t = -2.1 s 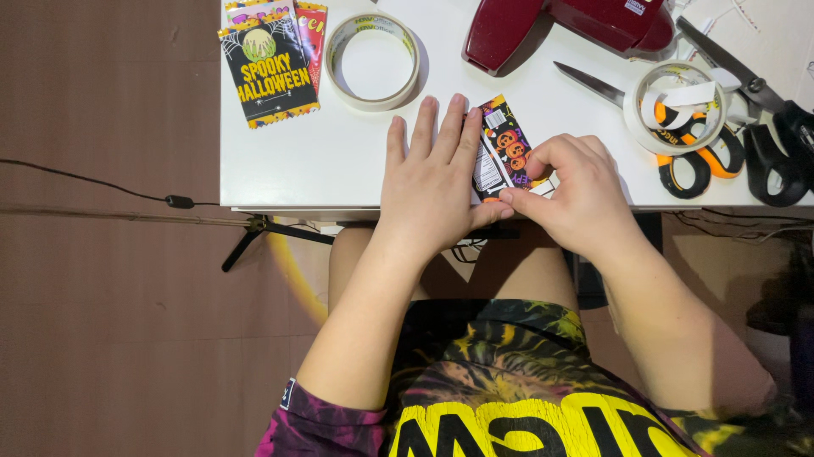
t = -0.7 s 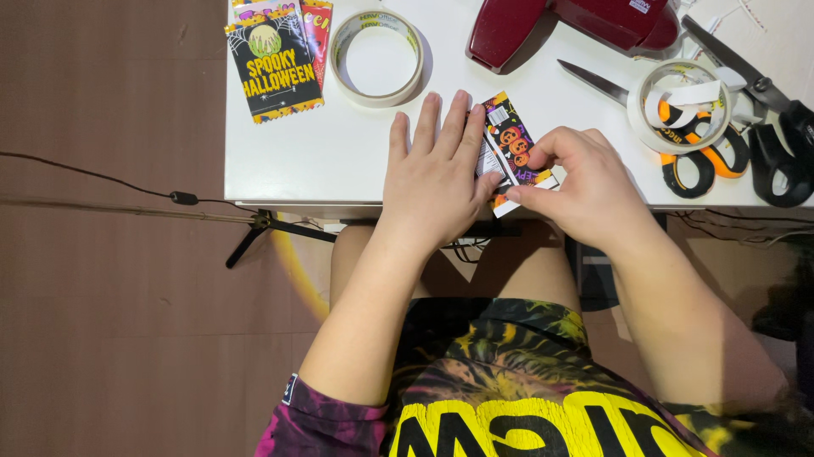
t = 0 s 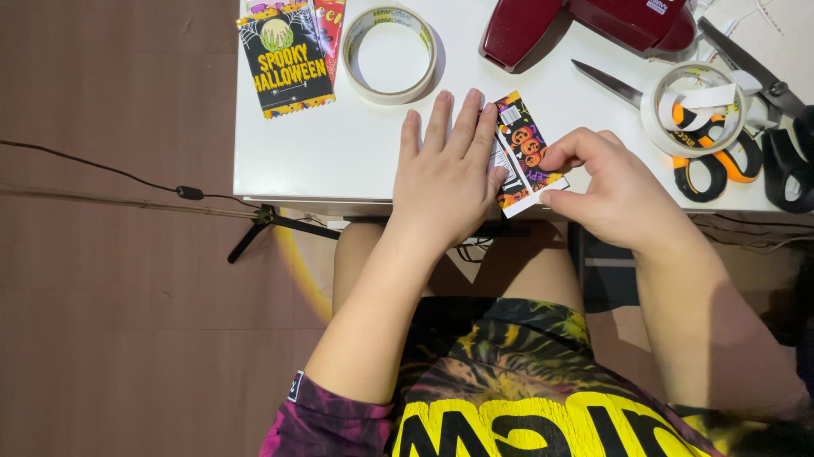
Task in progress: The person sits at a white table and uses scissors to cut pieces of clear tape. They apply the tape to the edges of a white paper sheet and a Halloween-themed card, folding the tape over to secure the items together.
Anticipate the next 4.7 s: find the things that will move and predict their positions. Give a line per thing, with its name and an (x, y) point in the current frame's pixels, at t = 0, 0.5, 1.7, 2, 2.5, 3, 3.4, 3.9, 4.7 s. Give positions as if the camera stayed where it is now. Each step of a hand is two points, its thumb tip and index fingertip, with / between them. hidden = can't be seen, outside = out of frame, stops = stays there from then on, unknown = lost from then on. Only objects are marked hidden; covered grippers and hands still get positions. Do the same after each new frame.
left hand: (503, 168)/(489, 105) (513, 182)/(490, 106) (511, 181)/(490, 106) (550, 185)/(489, 103) (528, 193)/(492, 105) (541, 183)/(487, 100) (531, 190)/(489, 103) (519, 206)/(505, 135) (521, 209)/(500, 134)
right hand: (545, 197)/(548, 167) (542, 197)/(546, 165) (563, 204)/(552, 179) (554, 192)/(550, 174) (555, 189)/(548, 175) (557, 187)/(553, 173) (560, 185)/(554, 173) (554, 183)/(554, 172) (540, 208)/(551, 168)

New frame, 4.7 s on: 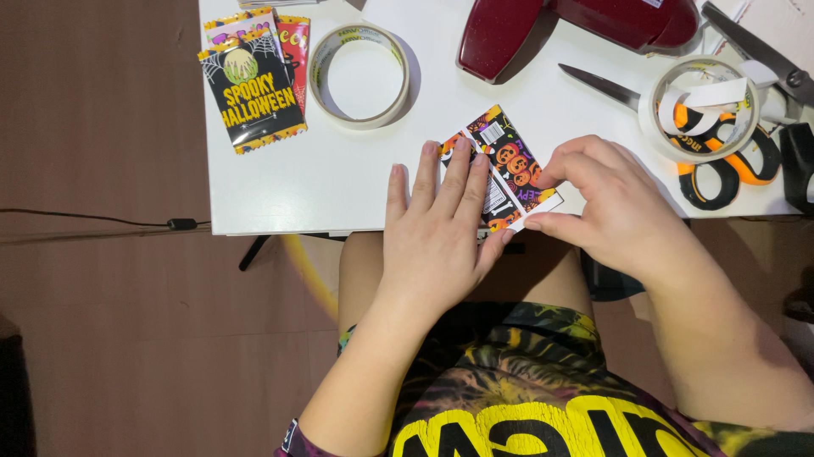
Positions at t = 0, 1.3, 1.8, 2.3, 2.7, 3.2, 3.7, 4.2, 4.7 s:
Halloween paper packet with pumpkin print: (500, 171) (515, 172) (512, 170) (520, 171) (520, 170) (522, 173) (522, 170) (523, 200) (522, 194)
left hand: (511, 231)/(483, 155) (495, 204)/(485, 155) (476, 196)/(472, 135) (475, 196)/(469, 131) (474, 195)/(470, 132) (475, 195)/(471, 132) (494, 218)/(462, 166) (508, 203)/(499, 165) (509, 203)/(497, 139)
right hand: (532, 226)/(542, 184) (524, 190)/(530, 141) (467, 176)/(508, 89) (527, 176)/(559, 87) (563, 178)/(576, 100) (592, 174)/(591, 122) (558, 190)/(595, 140) (543, 153)/(543, 131) (530, 154)/(545, 137)

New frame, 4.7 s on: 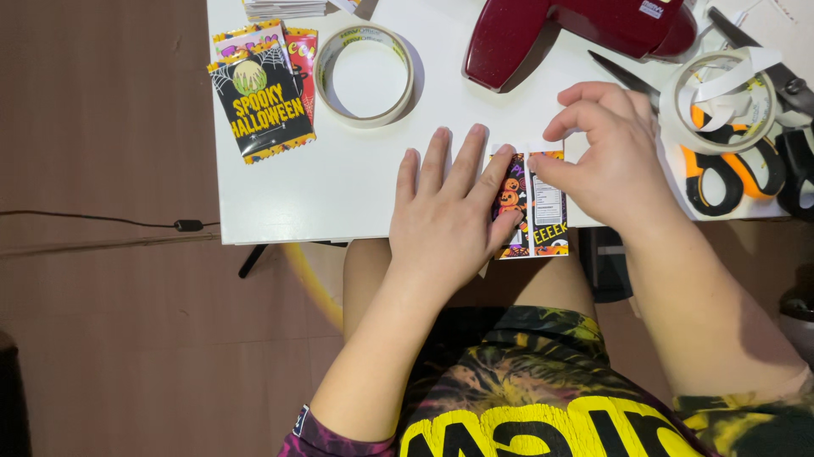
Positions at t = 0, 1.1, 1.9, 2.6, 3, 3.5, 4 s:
Halloween paper packet with pumpkin print: (529, 201) (529, 203) (525, 200) (529, 227) (490, 190) (478, 188) (486, 191)
left hand: (517, 209)/(505, 147) (498, 182)/(502, 148) (486, 121)/(468, 123) (512, 249)/(537, 227) (462, 197)/(438, 147) (477, 208)/(447, 150) (480, 217)/(456, 160)
right hand: (536, 161)/(551, 144) (534, 122)/(550, 109) (533, 125)/(545, 98) (568, 104)/(560, 96) (528, 165)/(538, 110) (480, 225)/(476, 152) (544, 224)/(553, 167)

